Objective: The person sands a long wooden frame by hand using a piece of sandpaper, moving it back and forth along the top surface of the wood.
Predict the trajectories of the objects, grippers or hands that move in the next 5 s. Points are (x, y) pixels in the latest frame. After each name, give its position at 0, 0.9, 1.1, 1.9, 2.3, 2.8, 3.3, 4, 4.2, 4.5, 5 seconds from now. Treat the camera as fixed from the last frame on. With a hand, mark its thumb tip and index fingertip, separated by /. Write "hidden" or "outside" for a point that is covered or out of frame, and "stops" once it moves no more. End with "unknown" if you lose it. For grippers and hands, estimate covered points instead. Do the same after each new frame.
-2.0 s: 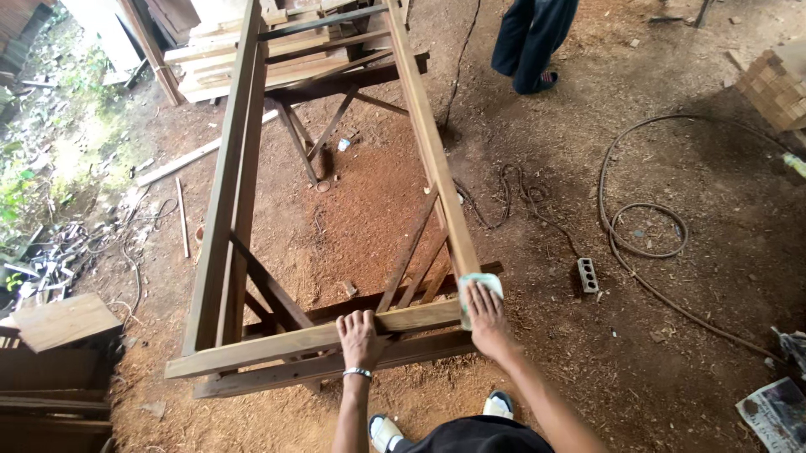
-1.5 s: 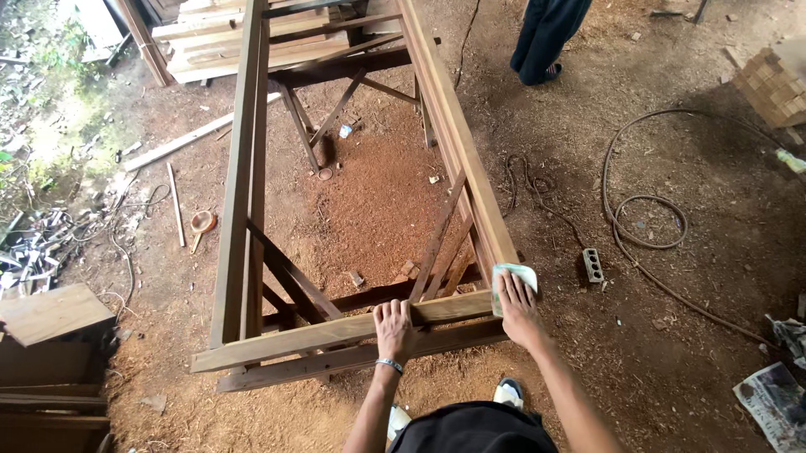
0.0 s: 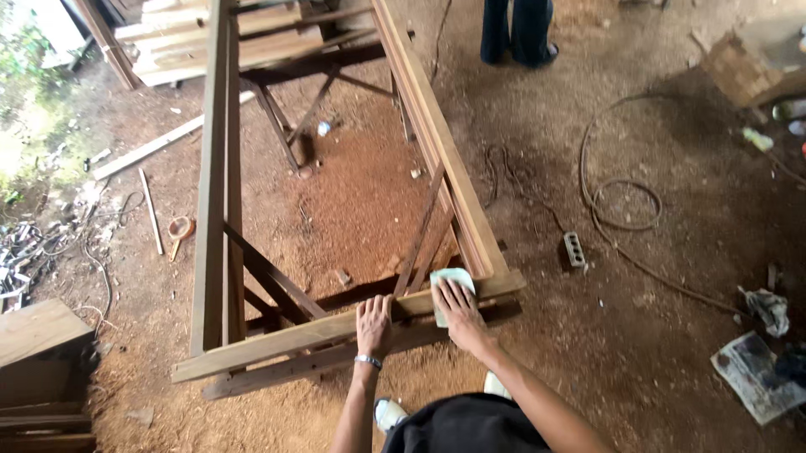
pale green sandpaper sheet: (452, 292) (457, 298) (463, 286) (507, 273) (514, 277) (514, 285) (514, 276) (516, 282) stops
right hand: (458, 313)/(432, 280) (466, 320)/(440, 288) (472, 307)/(444, 277) (506, 296)/(492, 263) (507, 303)/(502, 268) (506, 312)/(503, 273) (503, 296)/(504, 262) (508, 306)/(508, 271) (505, 307)/(509, 273) stops

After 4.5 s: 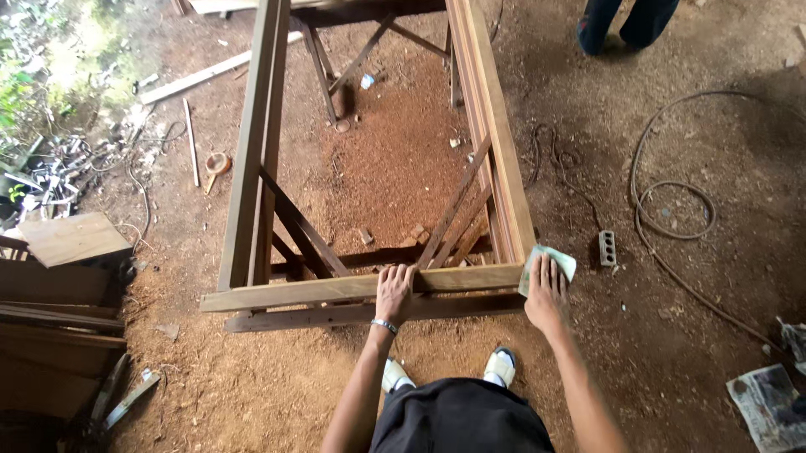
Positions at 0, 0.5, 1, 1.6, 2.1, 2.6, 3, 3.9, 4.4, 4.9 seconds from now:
pale green sandpaper sheet: (547, 269) (542, 273) (533, 271) (522, 255) (512, 272) (507, 272) (508, 270) (544, 270) (553, 261) (563, 254)
right hand: (534, 291)/(539, 257) (529, 294)/(534, 260) (525, 291)/(523, 257) (514, 275)/(510, 239) (505, 294)/(500, 258) (502, 297)/(495, 261) (504, 293)/(495, 257) (529, 291)/(537, 257) (537, 286)/(547, 249) (550, 276)/(559, 241)

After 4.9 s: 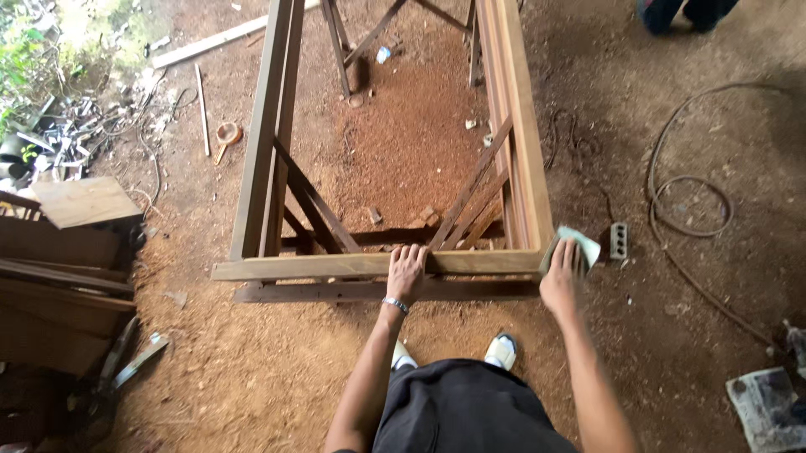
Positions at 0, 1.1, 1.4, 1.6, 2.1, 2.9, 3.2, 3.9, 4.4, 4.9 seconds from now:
pale green sandpaper sheet: (569, 252) (556, 259) (553, 264) (547, 275) (537, 265) (512, 258) (500, 264) (485, 264) (473, 270) (466, 273)
left hand: (422, 265)/(426, 248) (420, 268)/(425, 249) (422, 269)/(429, 253) (423, 269)/(428, 253) (425, 268)/(431, 253) (427, 270)/(430, 252) (425, 263)/(430, 246) (437, 275)/(431, 252) (430, 272)/(435, 251) (430, 284)/(407, 237)
right hand: (555, 272)/(567, 238) (543, 281)/(549, 245) (543, 284)/(547, 249) (539, 300)/(539, 263) (529, 290)/(527, 251) (514, 274)/(499, 240) (503, 287)/(489, 248) (487, 284)/(471, 251) (472, 290)/(457, 258) (470, 298)/(451, 261)

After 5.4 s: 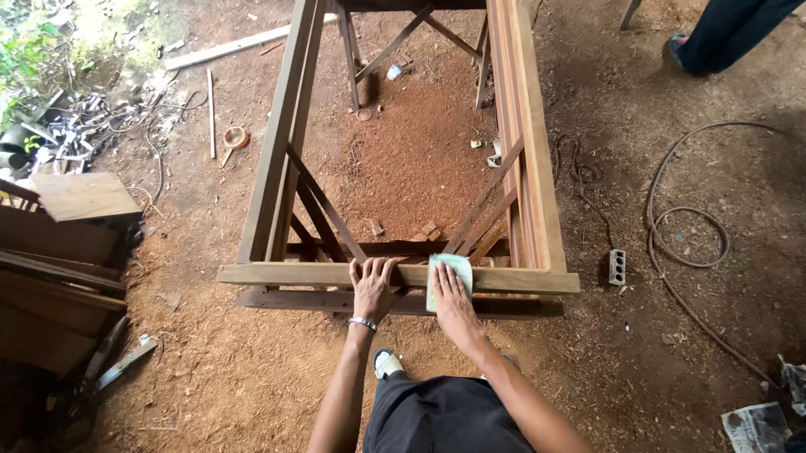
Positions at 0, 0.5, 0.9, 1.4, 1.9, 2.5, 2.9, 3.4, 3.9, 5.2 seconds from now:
pale green sandpaper sheet: (450, 279) (440, 283) (436, 273) (430, 268) (426, 276) (420, 261) (404, 267) (388, 272) (376, 260) (361, 260)
left hand: (408, 293)/(393, 258) (403, 291)/(390, 253) (399, 283)/(392, 251) (395, 285)/(394, 254) (393, 284)/(397, 254) (392, 270)/(393, 244) (361, 287)/(339, 250) (348, 278)/(341, 244) (348, 278)/(341, 240) (329, 263)/(323, 230)
right hand: (452, 298)/(436, 267) (448, 304)/(427, 269) (437, 292)/(425, 257) (427, 288)/(419, 255) (425, 296)/(411, 264) (414, 277)/(404, 249) (407, 283)/(394, 252) (393, 292)/(374, 255) (381, 277)/(360, 245) (362, 278)/(347, 245)

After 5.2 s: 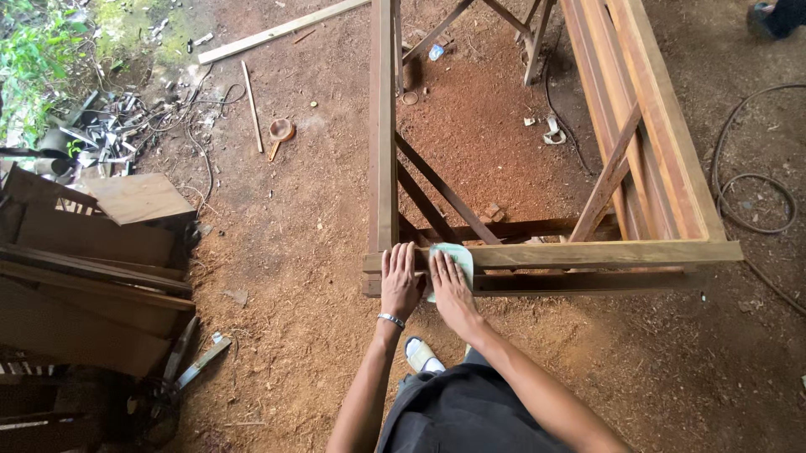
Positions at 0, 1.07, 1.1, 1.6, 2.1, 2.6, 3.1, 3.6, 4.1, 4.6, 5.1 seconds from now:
pale green sandpaper sheet: (451, 269) (418, 263) (418, 261) (407, 257) (398, 265) (401, 259) stops
left hand: (416, 276)/(408, 243) (394, 273)/(364, 242) (394, 272)/(365, 242) (384, 272)/(369, 251) (384, 278)/(383, 252) stops
right hand: (454, 288)/(433, 254) (423, 280)/(400, 253) (423, 280)/(399, 252) (406, 274)/(390, 244) (398, 282)/(384, 252) (396, 270)/(386, 247) (408, 280)/(391, 254) (409, 284)/(390, 257) (407, 271)/(390, 247) (411, 281)/(392, 256) (407, 273)/(389, 252)

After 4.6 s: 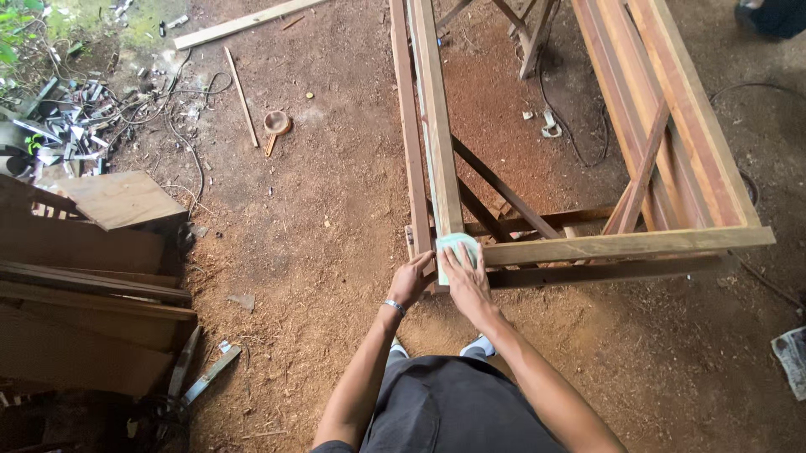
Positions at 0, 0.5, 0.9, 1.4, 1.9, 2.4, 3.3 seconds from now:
pale green sandpaper sheet: (458, 257) (458, 256) (455, 251) (452, 248) (455, 251) (452, 244) (476, 249)
left hand: (437, 273)/(434, 248) (437, 274)/(433, 251) (437, 276)/(432, 251) (437, 275)/(433, 249) (435, 274)/(431, 250) (437, 270)/(430, 247) (452, 256)/(452, 244)
right hand: (464, 275)/(444, 250) (459, 267)/(441, 247) (458, 262)/(441, 242) (454, 263)/(438, 243) (459, 266)/(439, 249) (462, 256)/(437, 241) (485, 282)/(464, 249)

